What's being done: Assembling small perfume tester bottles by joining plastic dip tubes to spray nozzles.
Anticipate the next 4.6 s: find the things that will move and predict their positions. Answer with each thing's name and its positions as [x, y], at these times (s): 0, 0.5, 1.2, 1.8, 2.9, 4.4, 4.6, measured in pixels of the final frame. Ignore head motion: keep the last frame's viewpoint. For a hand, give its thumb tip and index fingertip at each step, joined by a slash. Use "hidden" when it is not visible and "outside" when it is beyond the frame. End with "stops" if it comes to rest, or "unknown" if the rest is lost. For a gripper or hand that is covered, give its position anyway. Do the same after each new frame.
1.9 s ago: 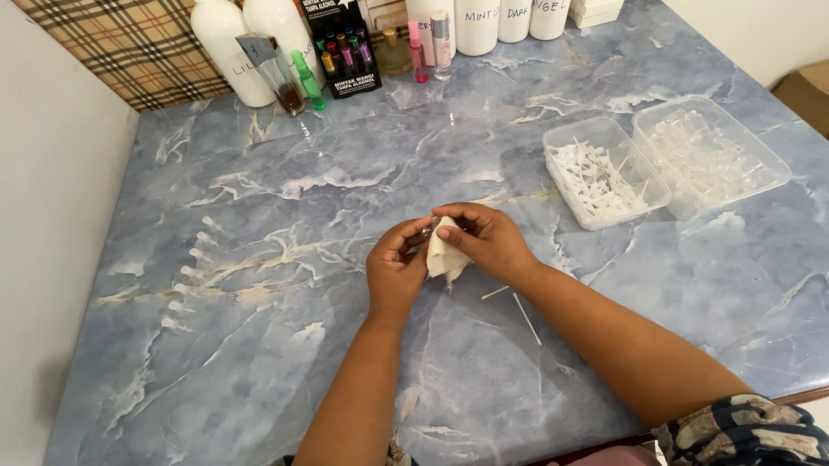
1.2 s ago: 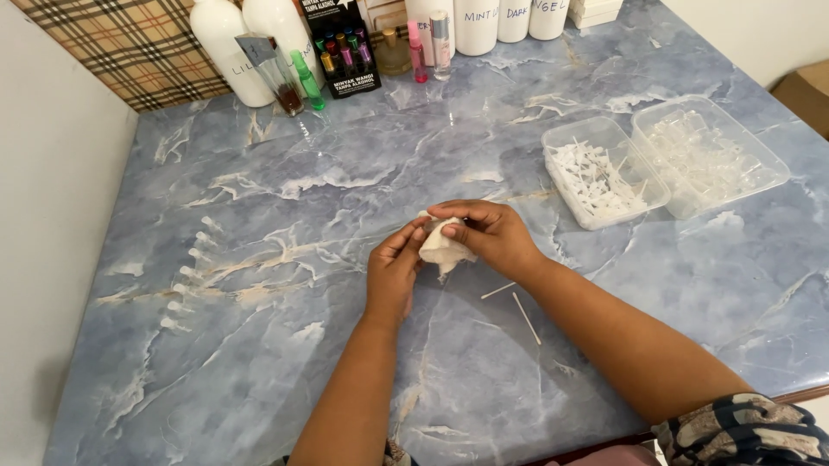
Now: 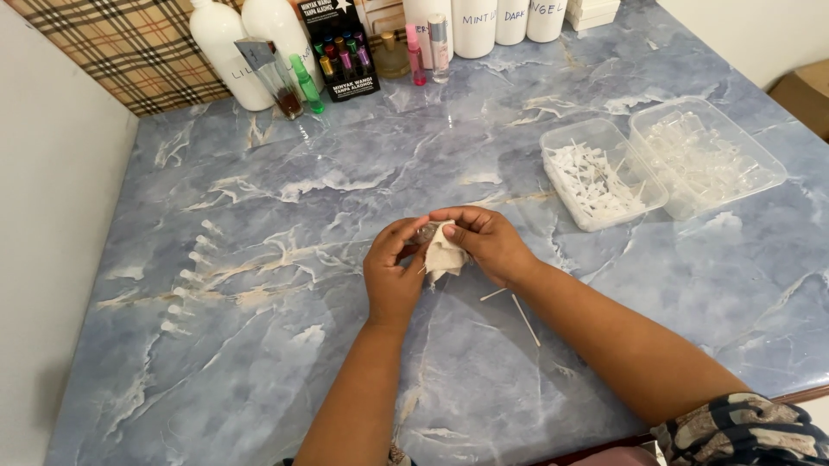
cream cloth: [444, 255] [462, 266] [447, 298] stops
white cotton swab: hidden hidden [468, 242] [457, 257] [452, 232] [437, 233] [438, 235]
left hand: [432, 240]/[425, 215] [444, 246]/[435, 220] [438, 249]/[434, 220] [443, 250]/[438, 222] [439, 251]/[439, 225] [438, 249]/[428, 220] [438, 247]/[429, 220]
right hand: [438, 229]/[430, 214] [442, 242]/[437, 231] [474, 238]/[471, 233] [472, 256]/[479, 260] [469, 227]/[470, 224] [450, 229]/[451, 228] [449, 229]/[453, 229]

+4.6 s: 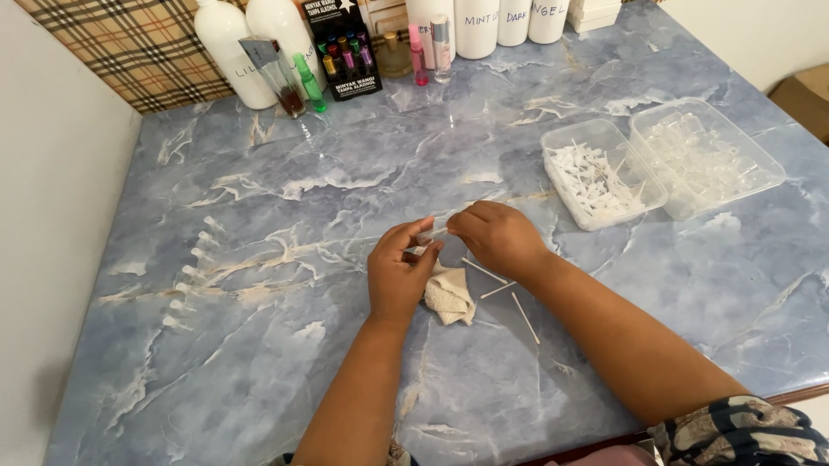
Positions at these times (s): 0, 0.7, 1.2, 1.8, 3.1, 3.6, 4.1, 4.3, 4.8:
white cotton swab: [440, 233] [438, 234] [437, 239] [437, 240] [438, 240] [439, 238] [450, 238] [456, 243] [471, 282]
right hand: [452, 227]/[455, 228] [455, 231]/[463, 230] [453, 235]/[460, 241] [458, 234]/[457, 236] [456, 237]/[454, 235] [455, 236]/[458, 235] [466, 246]/[468, 242] [474, 253]/[475, 251] [480, 290]/[475, 280]

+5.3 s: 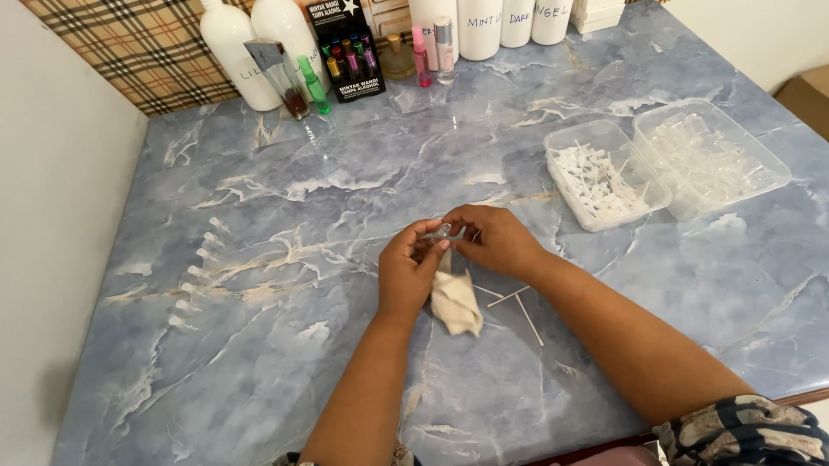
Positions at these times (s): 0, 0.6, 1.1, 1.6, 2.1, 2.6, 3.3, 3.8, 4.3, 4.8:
cream cloth: [456, 303] [465, 317] stops
white spray nozzle with dip tube: hidden hidden hidden hidden hidden hidden [615, 159] [601, 152] [503, 205] [436, 224]
left hand: [446, 242]/[440, 223] [449, 244]/[445, 222] [448, 246]/[443, 218] [446, 248]/[426, 208] [555, 183]/[564, 153] [583, 192]/[588, 198] [597, 177]/[600, 182] [592, 163]/[596, 162] [498, 221]/[501, 205] [435, 238]/[433, 225]
right hand: [455, 245]/[446, 222] [459, 240]/[452, 226] [455, 241]/[453, 226] [470, 233]/[462, 213] [578, 154]/[579, 133] [610, 191]/[603, 185] [607, 166]/[603, 158] [600, 162]/[597, 147] [515, 210]/[502, 196] [436, 225]/[435, 209]

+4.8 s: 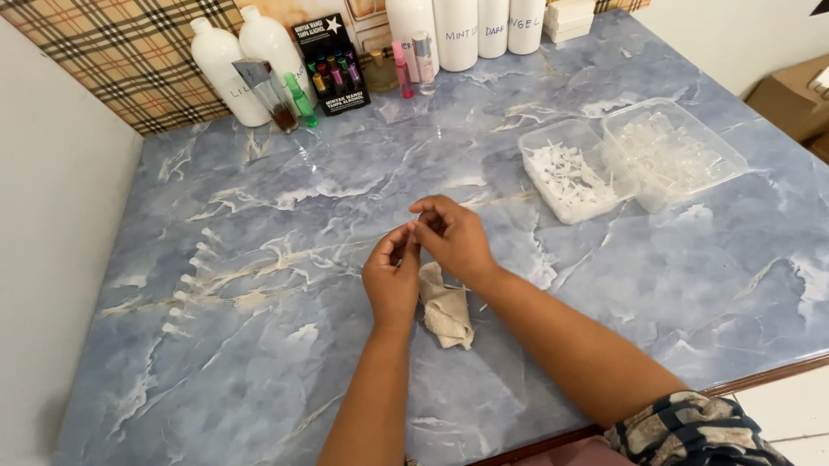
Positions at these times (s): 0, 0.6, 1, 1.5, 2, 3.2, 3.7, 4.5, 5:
white cotton swab: [463, 287] [463, 287] [463, 287] [463, 287] [463, 287] [463, 287] [463, 287] [444, 255] [440, 252]
white spray nozzle with dip tube: [414, 223] [419, 231] [411, 230] [407, 228] [410, 226] [419, 236] [404, 230] [395, 230] [397, 228]
left hand: [414, 235]/[412, 224] [421, 240]/[417, 227] [406, 239]/[401, 220] [401, 236]/[394, 222] [406, 236]/[399, 224] [424, 242]/[421, 226] [407, 239]/[405, 222] stops
right hand: [415, 224]/[413, 209] [421, 228]/[418, 221] [422, 226]/[419, 222] [421, 226]/[419, 220] [426, 221]/[425, 206] [423, 226]/[423, 208] [462, 272]/[454, 267] [454, 249]/[452, 243] [438, 259]/[435, 246]

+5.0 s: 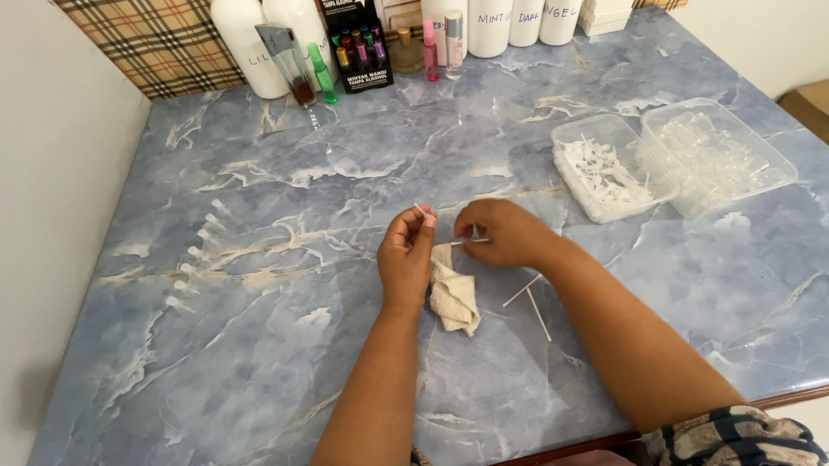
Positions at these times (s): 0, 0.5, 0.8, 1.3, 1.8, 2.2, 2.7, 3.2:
white cotton swab: [466, 242] [460, 244] [460, 238] [439, 213] stops
right hand: [464, 249]/[461, 235] [473, 242]/[475, 237] [472, 236]/[476, 231] [450, 214]/[453, 214] [450, 217]/[451, 218] stops

